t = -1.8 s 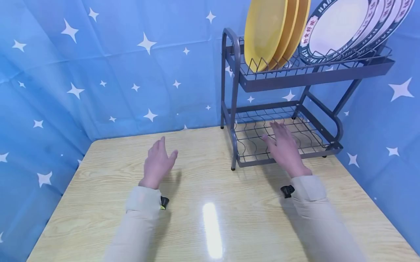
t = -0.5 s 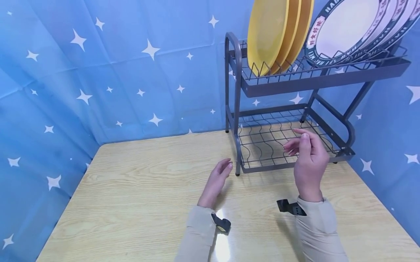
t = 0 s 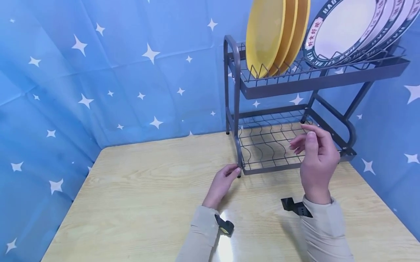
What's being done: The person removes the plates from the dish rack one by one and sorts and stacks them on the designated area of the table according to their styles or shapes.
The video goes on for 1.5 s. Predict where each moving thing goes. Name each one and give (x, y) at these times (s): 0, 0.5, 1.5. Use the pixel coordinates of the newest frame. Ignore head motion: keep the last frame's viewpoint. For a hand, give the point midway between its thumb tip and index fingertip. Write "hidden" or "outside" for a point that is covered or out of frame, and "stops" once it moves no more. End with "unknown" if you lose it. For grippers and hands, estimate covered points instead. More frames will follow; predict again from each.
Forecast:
right hand: (313, 129) (328, 76) outside

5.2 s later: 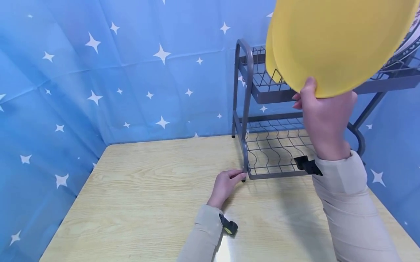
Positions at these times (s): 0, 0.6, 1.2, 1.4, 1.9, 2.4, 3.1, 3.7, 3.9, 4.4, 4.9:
yellow plate: (343, 31) (354, 50) (357, 69) (355, 74) (351, 84) (341, 87) (325, 90) (301, 97) (293, 100) (279, 108) (271, 115)
left hand: (251, 173) (251, 173) (250, 173) (250, 173) (250, 173) (250, 172) (249, 173) (243, 168) (243, 169) (245, 172) (234, 164)
right hand: (315, 72) (331, 90) (341, 111) (341, 115) (339, 125) (335, 128) (315, 132) (306, 135) (304, 135) (299, 136) (296, 137)

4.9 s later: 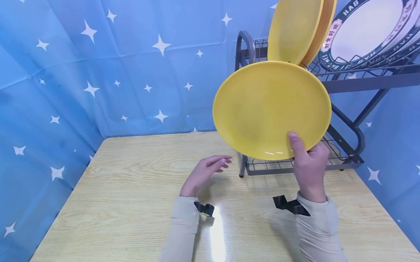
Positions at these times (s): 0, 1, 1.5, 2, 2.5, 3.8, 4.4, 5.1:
yellow plate: (272, 111) (241, 138) (239, 140) (238, 142) (235, 143) (210, 129) (204, 129) (206, 135)
left hand: (233, 160) (210, 159) (212, 157) (212, 157) (209, 157) (194, 147) (192, 152) (198, 156)
right hand: (297, 133) (276, 141) (274, 140) (272, 139) (270, 139) (274, 132) (286, 124) (334, 57)

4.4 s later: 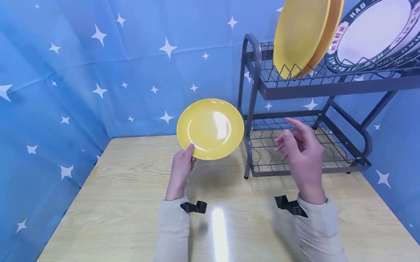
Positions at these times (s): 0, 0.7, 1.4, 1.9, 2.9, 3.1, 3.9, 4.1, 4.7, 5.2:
yellow plate: (210, 130) (211, 136) (212, 145) (214, 149) (216, 150) stops
yellow plate: (301, 33) (301, 33) (301, 33) (297, 31) (296, 29) (297, 29) (312, 24) (326, 21) (366, 27) (377, 34)
left hand: (198, 153) (203, 157) (207, 163) (208, 165) (210, 165) (211, 165) (213, 165) stops
right hand: (292, 125) (341, 60) (333, 17) (319, 22) (318, 42) (318, 46) (324, 52) (324, 55) (326, 72) (345, 69)

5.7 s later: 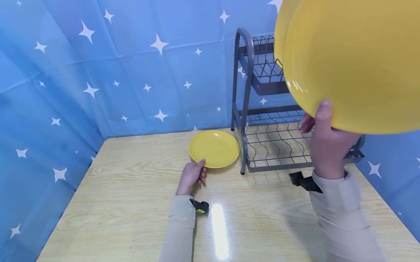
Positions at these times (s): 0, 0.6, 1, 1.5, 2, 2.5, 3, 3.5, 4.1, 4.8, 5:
yellow plate: (367, 55) (356, 82) (351, 85) (334, 89) (324, 89) (293, 94) (277, 99) (260, 106) (246, 116) (236, 138) (235, 139)
left hand: (210, 166) (211, 168) (210, 168) (206, 166) (205, 168) (201, 166) (201, 163) (205, 153) (209, 147) stops
right hand: (333, 97) (322, 125) (317, 128) (304, 136) (298, 136) (286, 137) (280, 140) (275, 141) (273, 142) stops

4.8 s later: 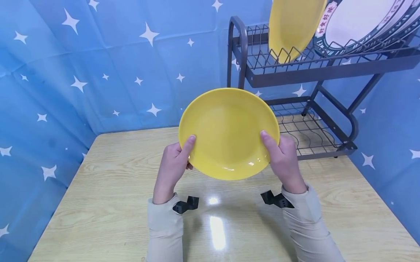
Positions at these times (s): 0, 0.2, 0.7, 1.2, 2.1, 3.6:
yellow plate: (229, 134) (229, 135) (225, 136) (220, 138) (213, 134) (196, 130)
left hand: (201, 144) (201, 146) (199, 147) (194, 146) (187, 143) (182, 147)
right hand: (265, 138) (265, 138) (261, 133) (261, 134) (264, 130) (318, 74)

